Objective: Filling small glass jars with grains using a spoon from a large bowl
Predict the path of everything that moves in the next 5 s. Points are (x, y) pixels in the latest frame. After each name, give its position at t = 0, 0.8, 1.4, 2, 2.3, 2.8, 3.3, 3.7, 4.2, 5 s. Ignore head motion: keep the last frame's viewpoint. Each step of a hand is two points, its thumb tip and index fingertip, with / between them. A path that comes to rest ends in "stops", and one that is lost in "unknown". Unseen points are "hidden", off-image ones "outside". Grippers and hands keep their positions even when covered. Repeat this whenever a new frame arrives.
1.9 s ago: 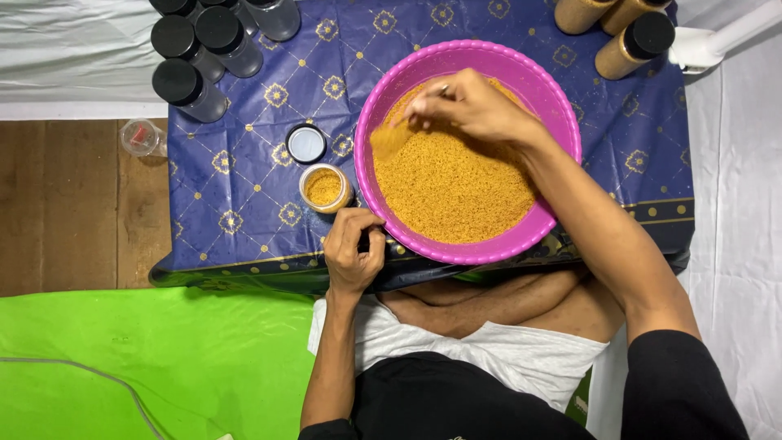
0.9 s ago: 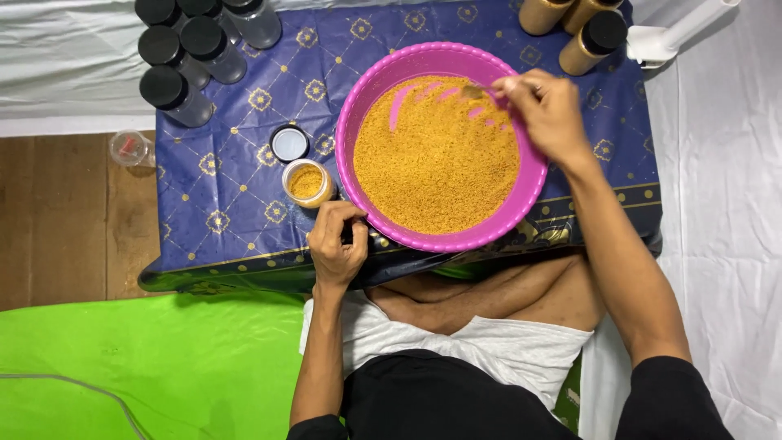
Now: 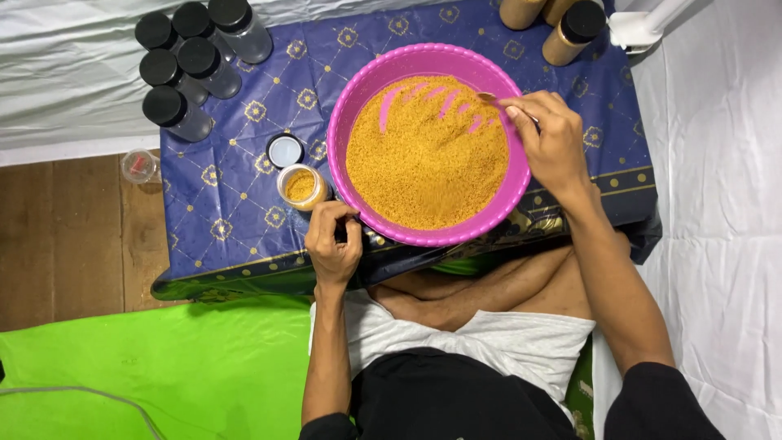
small metal spoon: (511, 105) (522, 151) (496, 171) (475, 179) (490, 148) (481, 130) (472, 99) (463, 90) (443, 88) (405, 78)
right hand: (511, 108)/(502, 108) (520, 139)/(524, 165) (495, 164)/(485, 172) (480, 172)/(467, 178) (489, 135)/(479, 144) (482, 125)/(472, 135) (476, 94)/(467, 99) (466, 85)/(461, 87) (448, 83)/(440, 86) (406, 68)/(398, 71)

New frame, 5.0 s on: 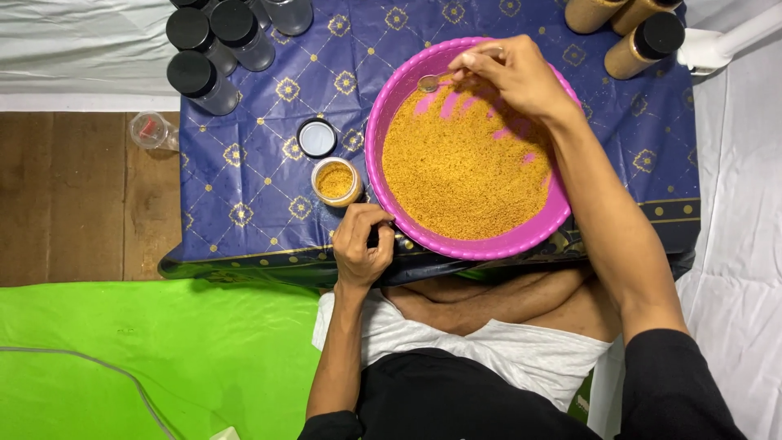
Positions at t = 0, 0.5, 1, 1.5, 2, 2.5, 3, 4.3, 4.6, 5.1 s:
small metal spoon: (459, 71) (448, 130) (449, 118) (501, 120) (523, 171) (525, 178) (535, 166) (422, 165) (412, 205) (410, 224)
open small clear jar of yellow grains: (337, 183) (337, 183) (337, 183) (337, 183) (336, 179) (340, 194) (346, 203) (375, 195) (376, 201) (379, 217)
left hand: (383, 221)/(387, 213) (382, 221)/(385, 214) (381, 219)/(385, 212) (370, 218)/(374, 212) (360, 193)/(305, 169) (372, 190)/(319, 174) (386, 201)/(323, 173) (406, 201)/(363, 164) (410, 213)/(372, 169) (407, 224)/(384, 187)
right hand: (463, 61)/(452, 62) (452, 131)/(450, 139) (454, 108)/(444, 122) (510, 112)/(497, 119) (528, 171)/(517, 177) (545, 164)/(518, 184) (570, 145)/(539, 160) (444, 134)/(426, 155) (420, 215)/(414, 205) (392, 225)/(395, 217)

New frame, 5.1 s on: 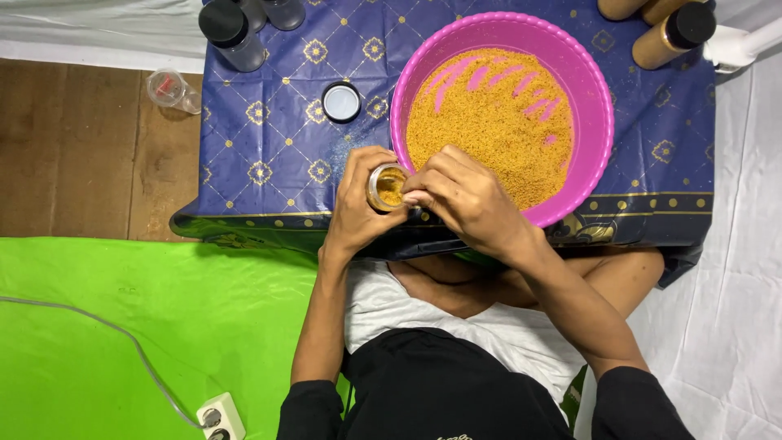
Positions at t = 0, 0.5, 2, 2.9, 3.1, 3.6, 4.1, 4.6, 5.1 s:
small metal spoon: (422, 194) (412, 185) (398, 175) (389, 152) (389, 160) (393, 163) (394, 166) (393, 174) (397, 173)
open small clear jar of yellow grains: (387, 189) (377, 176) (367, 174) (372, 176) (373, 178) (370, 176) (373, 180) stops
left hand: (415, 200)/(395, 159) (401, 195)/(371, 149) (393, 195)/(356, 130) (401, 195)/(375, 143) (401, 193)/(374, 145) (395, 198)/(362, 138) (403, 197)/(369, 144) (408, 198)/(373, 155) (406, 199)/(374, 147)
right hand: (404, 194)/(406, 187) (407, 187)/(406, 187) (405, 186)/(396, 175) (397, 133)/(392, 153) (394, 144)/(391, 159) (400, 145)/(396, 167) (402, 148)/(396, 168) (399, 159)/(397, 178) (405, 154)/(400, 177)

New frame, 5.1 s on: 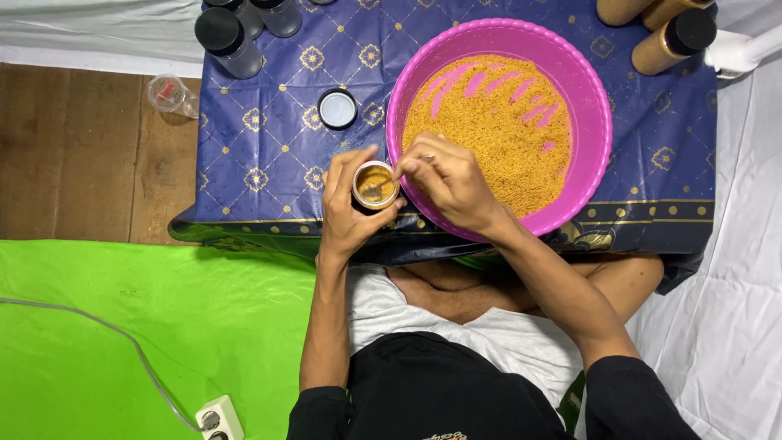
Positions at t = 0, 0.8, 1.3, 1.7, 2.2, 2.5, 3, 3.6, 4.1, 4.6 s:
left hand: (406, 202)/(374, 150) (404, 198)/(366, 142) (397, 202)/(372, 159) (402, 205)/(386, 166) (400, 196)/(373, 153) (401, 198)/(365, 154) (401, 196)/(372, 153) (404, 191)/(372, 146) stops
right hand: (405, 159)/(400, 182) (400, 164)/(400, 185) (400, 166)/(399, 188) (403, 159)/(399, 177) (402, 160)/(395, 175) (402, 162)/(396, 181) (402, 163)/(395, 177) (395, 189)/(384, 180) (404, 178)/(395, 181) (395, 174)/(387, 173)

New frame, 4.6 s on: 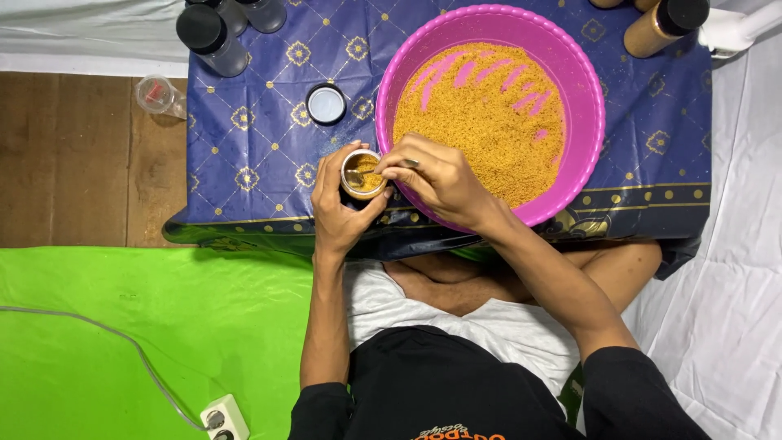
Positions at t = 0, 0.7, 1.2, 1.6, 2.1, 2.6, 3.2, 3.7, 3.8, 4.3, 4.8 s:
small metal spoon: (380, 170) (389, 168) (385, 169) (389, 168) (388, 168) (388, 169) (386, 174) (380, 174) (378, 174) (379, 175) (505, 122)
left hand: (394, 186)/(360, 143) (394, 185)/(354, 142) (395, 188)/(357, 146) (399, 187)/(357, 144) (403, 189)/(358, 153) (401, 191)/(355, 146) (393, 186)/(349, 143) (390, 184)/(341, 136) (391, 186)/(344, 140) (379, 185)/(346, 135) (393, 187)/(352, 139)
right hand: (386, 170)/(378, 169) (386, 178)/(377, 172) (387, 171)/(377, 171) (391, 167)/(376, 166) (393, 166)/(379, 166) (390, 165)/(380, 166) (386, 176)/(375, 171) (383, 183)/(374, 178) (382, 184)/(374, 179) (378, 186)/(374, 183) (548, 108)/(514, 124)

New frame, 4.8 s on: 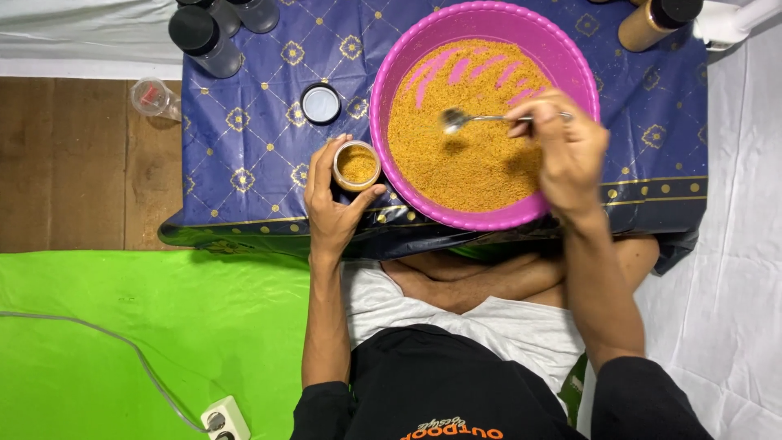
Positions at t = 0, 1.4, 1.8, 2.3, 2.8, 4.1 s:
small metal spoon: (499, 119) (515, 116) (484, 130) (374, 173) (382, 168) (376, 166)
right hand: (540, 103)/(507, 120) (549, 96)/(524, 109) (524, 105)/(503, 119) (365, 185)/(365, 173) (389, 173)/(387, 170) (374, 183)/(368, 174)

